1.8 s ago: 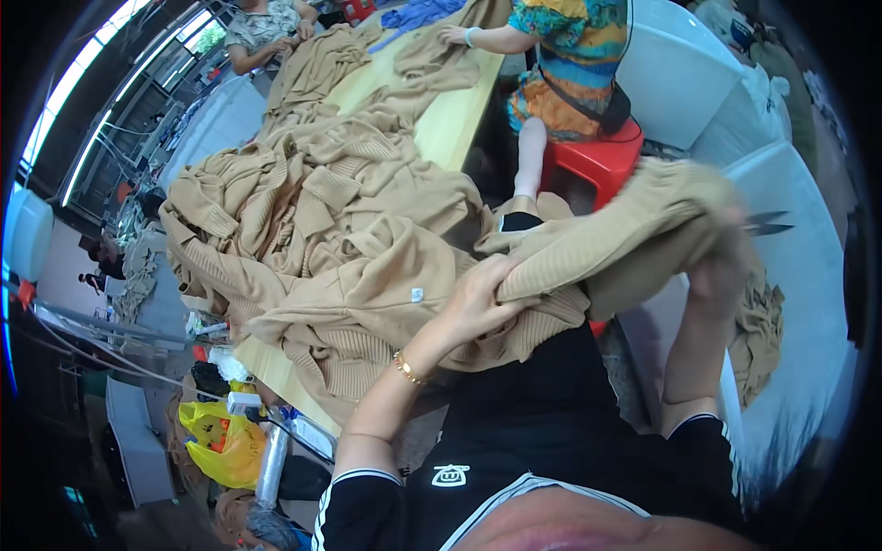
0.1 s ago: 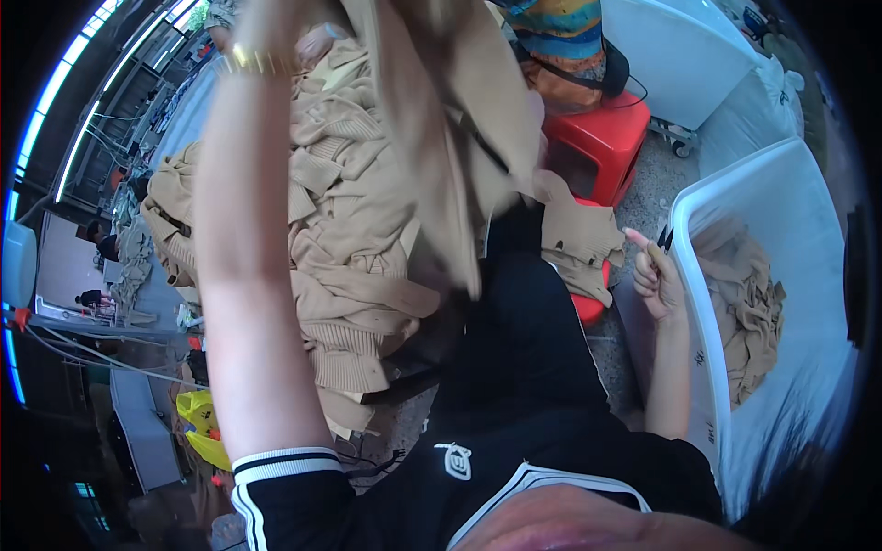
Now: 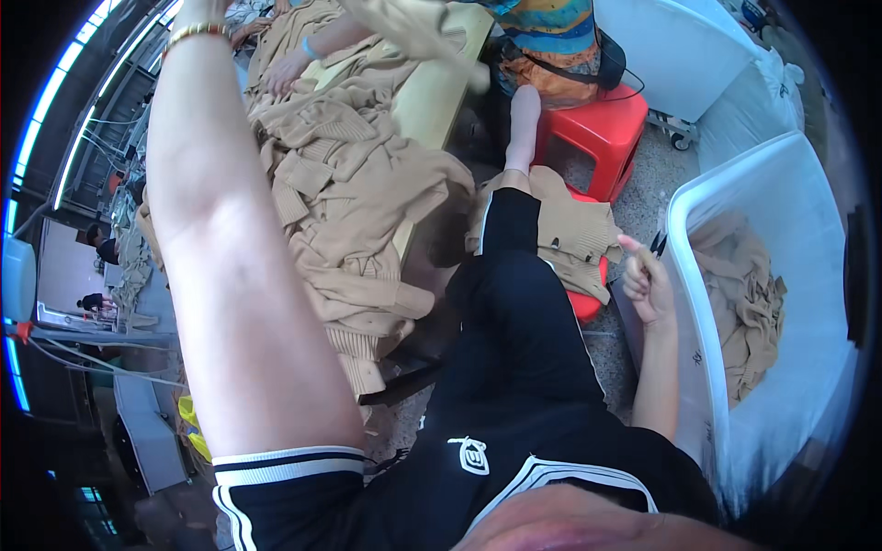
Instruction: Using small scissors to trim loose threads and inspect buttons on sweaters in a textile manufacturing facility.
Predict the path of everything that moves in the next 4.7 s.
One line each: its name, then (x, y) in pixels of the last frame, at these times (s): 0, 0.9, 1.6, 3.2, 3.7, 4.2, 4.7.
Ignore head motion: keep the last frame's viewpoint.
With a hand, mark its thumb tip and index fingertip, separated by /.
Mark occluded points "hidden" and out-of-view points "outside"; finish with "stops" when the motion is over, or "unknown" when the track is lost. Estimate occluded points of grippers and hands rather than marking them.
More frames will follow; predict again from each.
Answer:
small thread snips: (657, 247) (618, 251) (402, 316) (724, 275) (756, 271) (825, 320) (795, 308)
tan knit sweater: hidden (358, 286) (343, 301) (522, 301) (560, 315) (589, 291) (581, 311)
left hand: outside (357, 305)/(331, 280) (361, 339)/(320, 314) unknown
right hand: (644, 250)/(622, 242) (592, 257)/(574, 254) (398, 326)/(396, 304) (694, 267)/(695, 252) (757, 264)/(747, 241) (820, 300)/(814, 258) (820, 277)/(805, 247)

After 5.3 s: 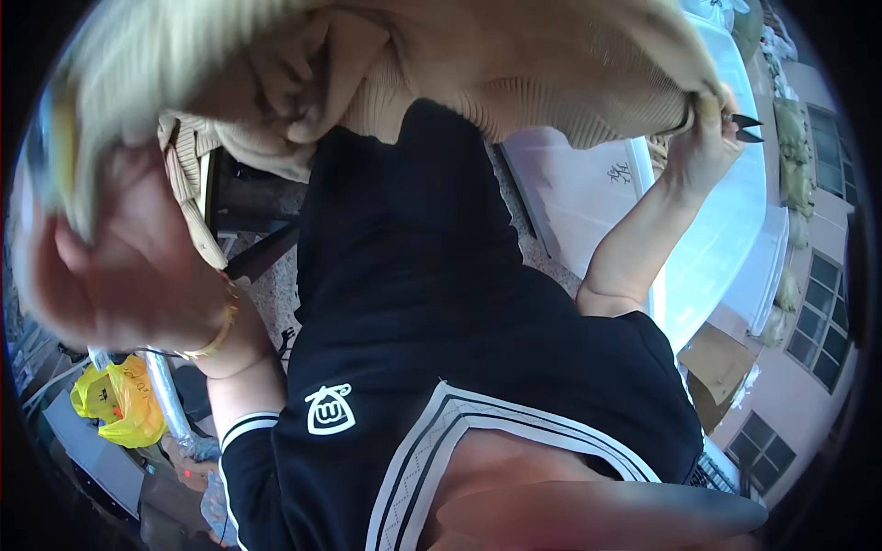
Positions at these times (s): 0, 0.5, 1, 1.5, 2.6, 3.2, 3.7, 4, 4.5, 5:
small thread snips: (741, 128) (625, 140) (639, 149) (656, 149) (617, 138) (624, 161) (583, 131) (449, 99) (425, 187) (398, 90)
tan knit sweater: (407, 62) (388, 115) (391, 110) (391, 99) (422, 90) (408, 101) (380, 111) (379, 117) (378, 132) (366, 134)
left hand: (42, 198)/(60, 110) (166, 280)/(175, 219) (163, 265)/(179, 203) (184, 231)/(195, 193) (288, 137)/(286, 142) (288, 98)/(289, 98) (316, 92)/(307, 94) (366, 85)/(359, 67) (344, 126)/(342, 114) (334, 128)/(334, 113)
right hand: (703, 95)/(703, 78) (593, 146)/(591, 132) (612, 161)/(605, 140) (624, 155)/(623, 134) (589, 132)/(592, 119) (605, 148)/(616, 141) (540, 120)/(555, 98) (442, 94)/(437, 66) (422, 169)/(415, 154) (395, 104)/(379, 66)

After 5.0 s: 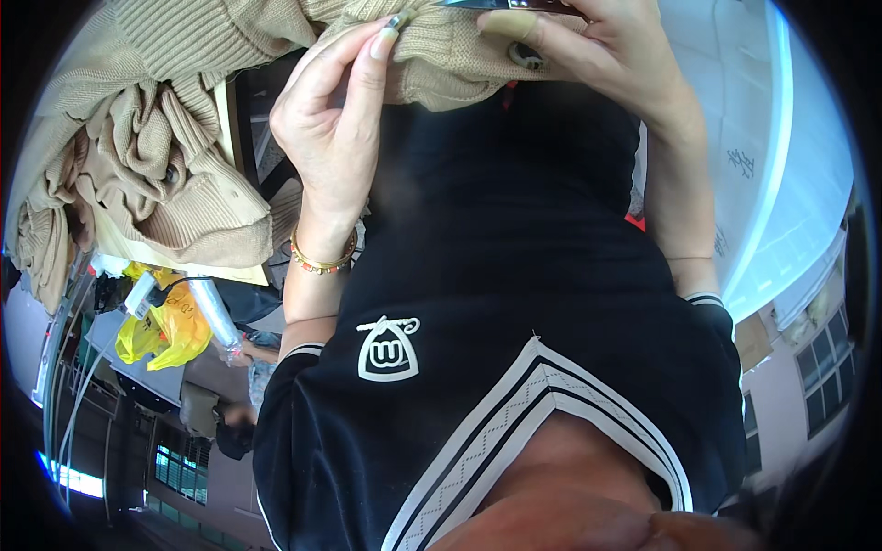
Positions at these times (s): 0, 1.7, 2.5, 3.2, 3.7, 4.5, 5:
small thread snips: (496, 4) (433, 5) (435, 7) (493, 17) (526, 26) outside outside
tan knit sweater: (438, 58) (418, 59) (428, 60) (429, 48) (467, 57) (451, 50) (449, 54)
left hand: (386, 42)/(384, 20) (374, 40)/(370, 14) (368, 45)/(367, 16) (279, 44)/(272, 25) (441, 22)/(427, 1) (411, 12)/outside unknown
right hand: (489, 25)/outside (459, 19)/outside (460, 22)/outside outside (530, 39)/outside (504, 16)/outside (495, 14)/outside

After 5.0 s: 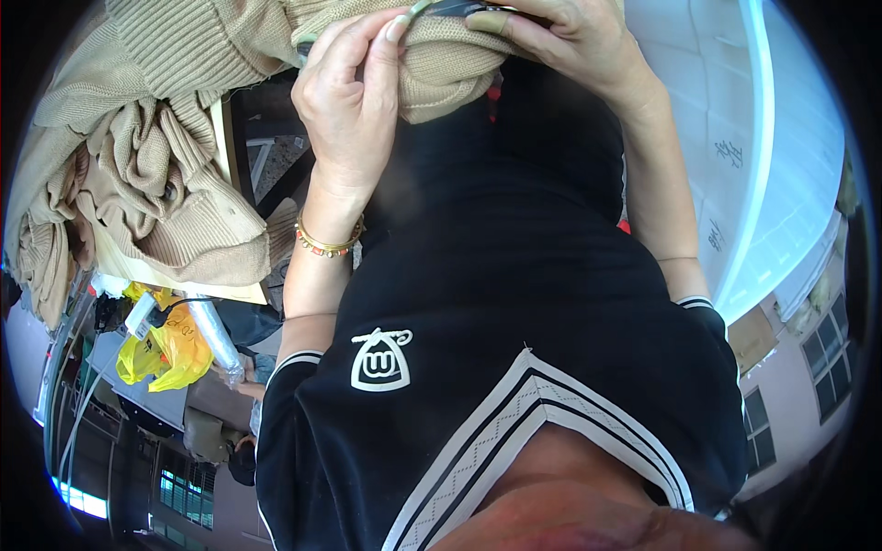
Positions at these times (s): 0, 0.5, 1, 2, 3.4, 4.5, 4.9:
small thread snips: (458, 8) (459, 11) (556, 15) (473, 5) (439, 23) (457, 10) outside
right hand: (476, 25)/outside (468, 25)/outside (548, 34)/outside (480, 26)/outside (452, 40)/(433, 2) (470, 20)/outside (456, 8)/outside

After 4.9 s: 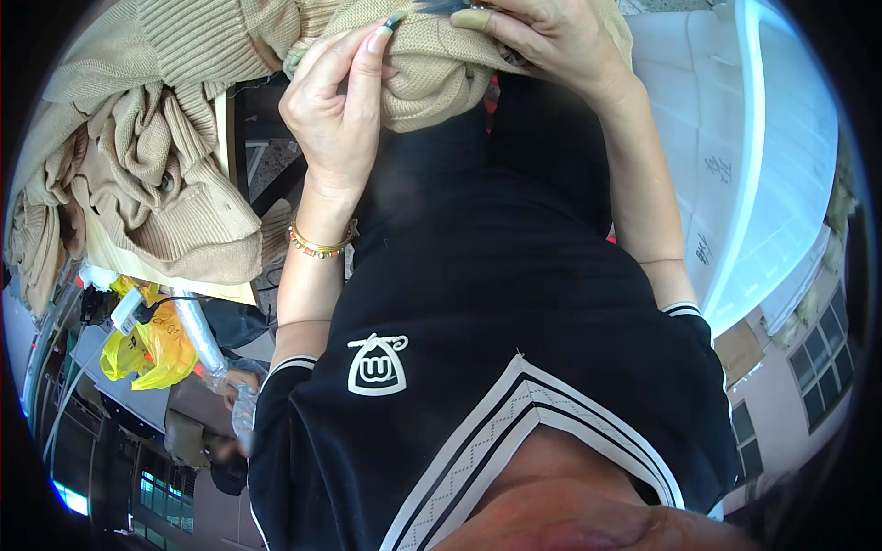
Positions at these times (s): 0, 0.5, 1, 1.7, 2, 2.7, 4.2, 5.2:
small thread snips: (448, 6) (434, 14) (435, 16) (439, 17) (431, 18) (435, 21) (486, 35) (460, 23)
tan knit sweater: (430, 72) (425, 74) (425, 76) (429, 75) (427, 78) (428, 76) (450, 82) (434, 79)
left hand: (382, 37)/(383, 21) (384, 35)/(386, 21) (380, 37)/(386, 22) (381, 35)/(387, 18) (378, 37)/(385, 19) (381, 39)/(387, 25) (416, 47)/(409, 30) (398, 41)/(403, 19)
right hand: (465, 18)/outside (457, 26)/outside (453, 28)/outside (450, 25)/outside (450, 29)/outside (448, 31)/(424, 4) (490, 54)/(476, 13) (479, 39)/(464, 1)

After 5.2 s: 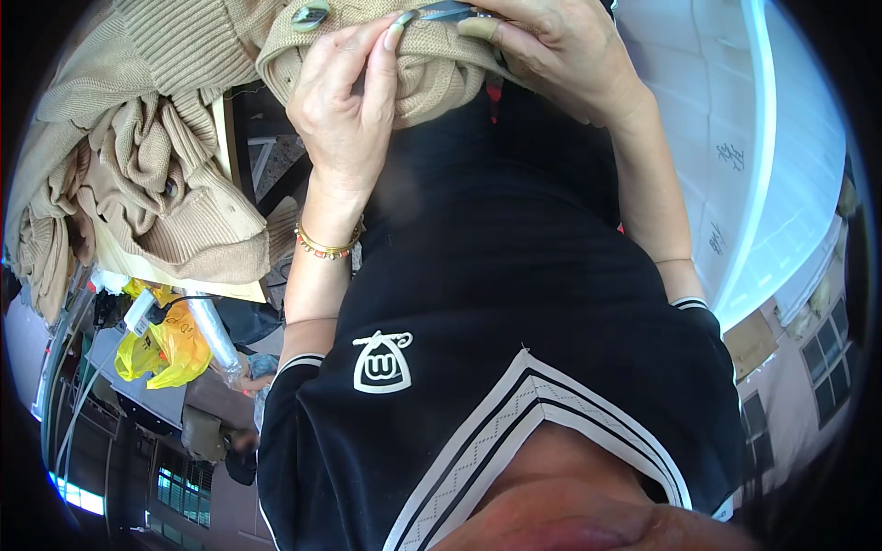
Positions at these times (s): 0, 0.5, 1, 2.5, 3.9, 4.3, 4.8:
right hand: (473, 28)/outside (471, 28)/outside (474, 22)/outside (466, 7)/outside (464, 17)/outside stops

